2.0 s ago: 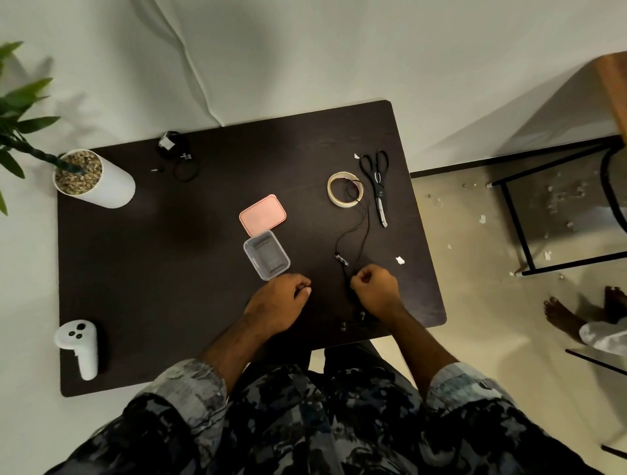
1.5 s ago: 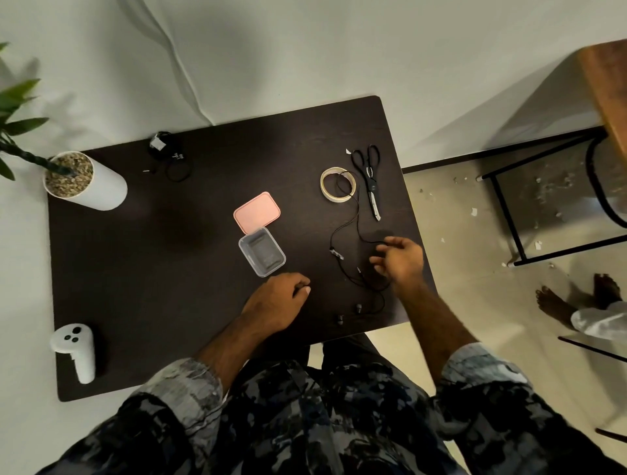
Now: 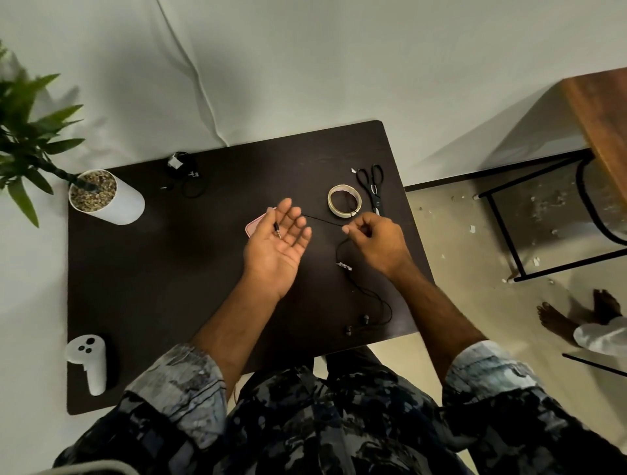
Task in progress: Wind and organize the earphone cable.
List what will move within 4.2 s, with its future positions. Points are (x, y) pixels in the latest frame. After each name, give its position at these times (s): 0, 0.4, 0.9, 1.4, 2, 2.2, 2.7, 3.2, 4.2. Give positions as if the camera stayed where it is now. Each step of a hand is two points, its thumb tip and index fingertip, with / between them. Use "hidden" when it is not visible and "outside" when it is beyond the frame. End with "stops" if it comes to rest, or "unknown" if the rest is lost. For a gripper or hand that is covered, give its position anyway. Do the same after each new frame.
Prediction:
left hand: (275, 210)/(293, 204) (288, 206)/(304, 202) (304, 206)/(329, 217) (313, 215)/(338, 222) (287, 194)/(310, 189) (291, 202)/(317, 216) (280, 204)/(295, 194) (271, 195)/(294, 189) (296, 219)/(310, 212)
right hand: (348, 227)/(353, 234) (327, 237)/(323, 238) (313, 212)/(314, 206) (320, 197)/(329, 196) (320, 213)/(319, 223) (334, 182)/(327, 194) (316, 204)/(321, 220) (323, 221)/(318, 217) (317, 205)/(317, 209)

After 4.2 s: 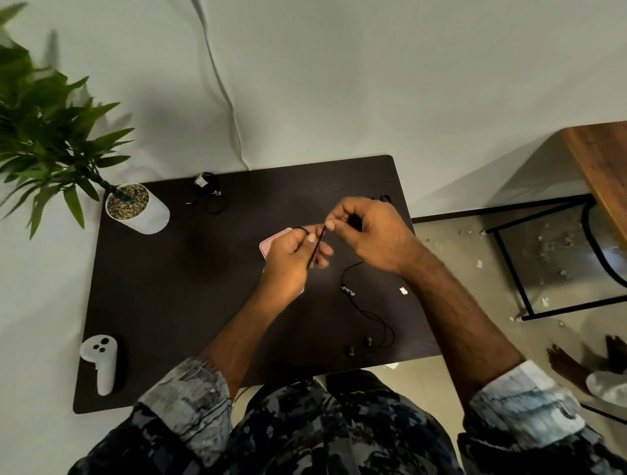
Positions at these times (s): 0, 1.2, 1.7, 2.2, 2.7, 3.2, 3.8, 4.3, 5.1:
black wired earphones: (344, 279) (310, 250) (309, 247) (320, 260) (301, 240) (321, 254) (283, 239) (314, 251) (322, 263)
left hand: (310, 237)/(323, 232) (303, 229)/(322, 246) (289, 208)/(299, 220) (318, 234)/(333, 258) (282, 203)/(296, 217) (325, 229)/(332, 264) (265, 203)/(288, 214) (306, 214)/(329, 227) (321, 236)/(337, 245)
right hand: (331, 225)/(330, 228) (318, 214)/(329, 230) (314, 249)/(318, 270) (318, 224)/(329, 235) (309, 259)/(312, 285) (327, 209)/(339, 224) (311, 264)/(312, 271) (313, 232)/(316, 230) (323, 246)/(318, 249)

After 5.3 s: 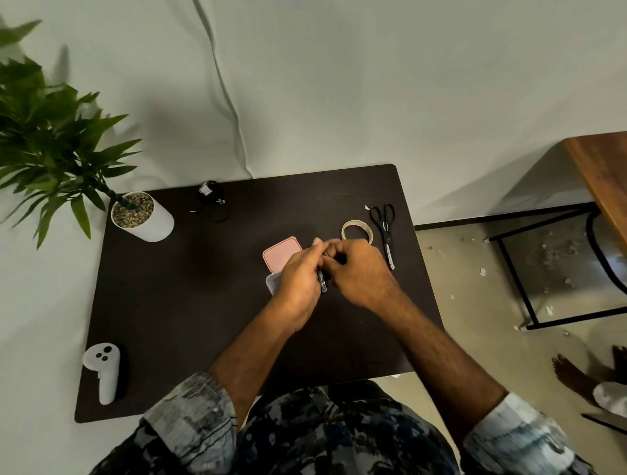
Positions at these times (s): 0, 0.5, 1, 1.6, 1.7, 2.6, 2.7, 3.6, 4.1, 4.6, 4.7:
black wired earphones: (322, 276) (319, 260) (328, 269) (334, 259) (331, 245) (334, 263) (331, 262) (324, 270) (321, 277) (333, 289) (333, 287)
left hand: (318, 243)/(342, 245) (306, 233)/(335, 235) (323, 245)/(337, 254) (331, 246)/(338, 245) (339, 252)/(336, 250) (330, 261)/(326, 271) (327, 257)/(326, 277) (317, 246)/(331, 263) (314, 254)/(320, 272) (325, 267)/(338, 285) (328, 264)/(340, 285)
right hand: (325, 257)/(324, 268) (318, 252)/(318, 255) (328, 254)/(327, 257) (337, 250)/(337, 254) (336, 250)/(337, 253) (331, 250)/(339, 251) (332, 246)/(340, 242) (332, 248)/(326, 249) (330, 264)/(321, 254) (337, 269)/(329, 267) (338, 268)/(330, 265)

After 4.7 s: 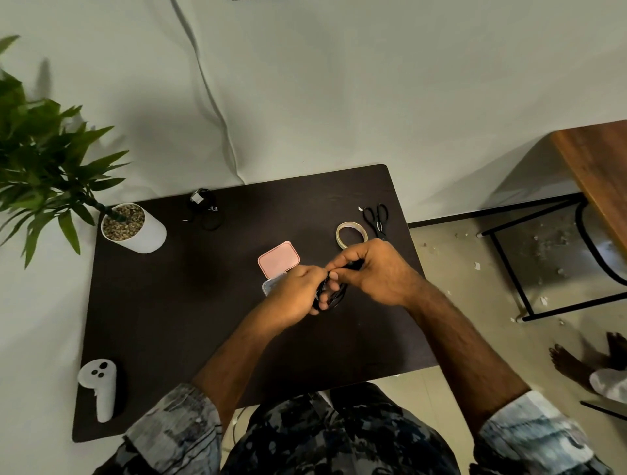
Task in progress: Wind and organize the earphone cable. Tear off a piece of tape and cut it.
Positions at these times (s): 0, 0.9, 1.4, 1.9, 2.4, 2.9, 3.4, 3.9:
black wired earphones: (330, 292) (324, 259) (310, 249) (299, 229) (323, 194) (320, 190) (314, 185) (317, 189)
roll of masking tape: (350, 233) (350, 233) (344, 238) (341, 235) (349, 219) (363, 228) (355, 223) (359, 245)
left hand: (324, 270)/(336, 290) (312, 253)/(320, 271) (300, 247)/(309, 264) (294, 227)/(305, 243) (310, 198)/(328, 216) (305, 192)/(324, 210) (302, 190)/(320, 204) (308, 197)/(326, 214)
right hand: (334, 273)/(326, 271) (369, 261)/(370, 256) (346, 256)/(353, 255) (348, 238)/(353, 236) (358, 206)/(370, 193) (372, 205)/(372, 193) (359, 225)/(367, 195) (358, 234)/(351, 216)

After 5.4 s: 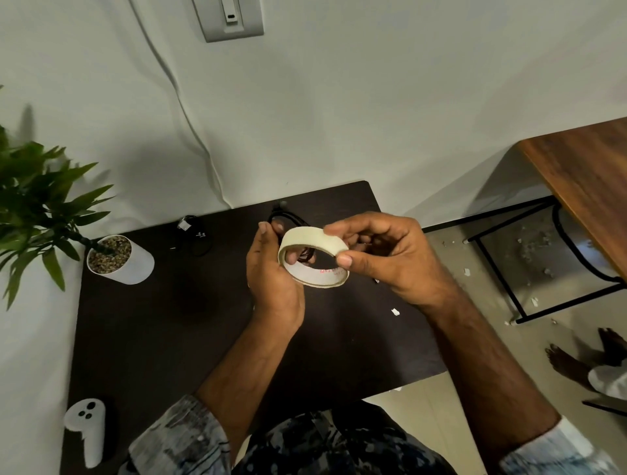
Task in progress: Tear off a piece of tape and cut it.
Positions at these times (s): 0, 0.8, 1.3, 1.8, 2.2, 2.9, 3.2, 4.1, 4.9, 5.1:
black wired earphones: (290, 221) (292, 233) (311, 237) (315, 242) (311, 264) (298, 255) (294, 252) (295, 253) (300, 258) (309, 257)
roll of masking tape: (313, 257) (312, 270) (319, 280) (322, 278) (323, 299) (305, 294) (301, 288) (300, 288) (303, 287) (311, 286)
black-handled scissors: (362, 225) (362, 225) (362, 225) (362, 225) (362, 225) (362, 225) (367, 230) (362, 248) (351, 278) (356, 285)
left hand: (267, 222)/(289, 228) (273, 226)/(291, 240) (312, 242)/(313, 255) (318, 246)/(314, 256) (322, 256)/(327, 272) (302, 251)/(305, 266) (299, 248)/(301, 257) (299, 249)/(299, 260) (301, 256)/(299, 262) (308, 255)/(305, 265)
right hand: (339, 256)/(332, 225) (343, 234)/(341, 237) (352, 246)/(348, 246) (346, 249)/(352, 236) (347, 247)/(351, 234) (379, 267)/(376, 258) (374, 282)/(368, 268) (362, 285)/(358, 265) (372, 307)/(375, 294) (367, 323)/(376, 316)

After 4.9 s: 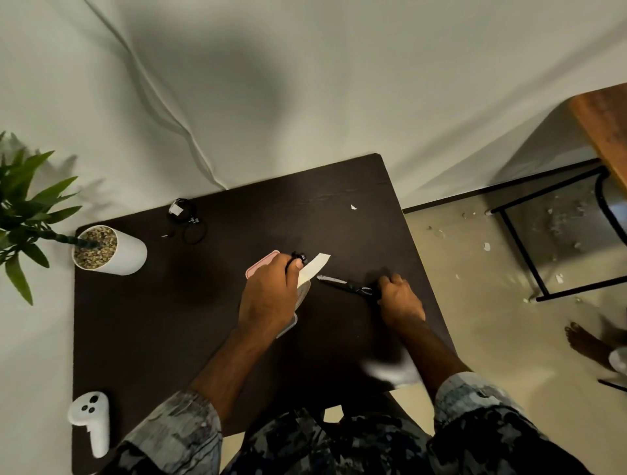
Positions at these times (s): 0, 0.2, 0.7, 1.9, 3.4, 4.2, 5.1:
black wired earphones: (297, 260) (307, 259) (310, 249) (334, 244) (315, 237) (318, 240) (318, 244)
roll of masking tape: (300, 293) (309, 292) (316, 286) (328, 276) (316, 266) (319, 269) (318, 273)
black-handled scissors: (355, 288) (361, 298) (385, 318) (397, 320) (386, 322) (383, 323) (382, 329)
left hand: (297, 259)/(296, 263) (305, 258)/(302, 267) (315, 255)/(303, 258) (334, 254)/(324, 250) (315, 248)/(306, 244) (317, 253)/(308, 249) (317, 255)/(308, 250)
right hand: (381, 303)/(384, 288) (374, 321)/(385, 312) (364, 344)/(359, 336) (366, 345)/(354, 342) (353, 340)/(358, 333) (350, 329)/(359, 338) (348, 333)/(367, 345)

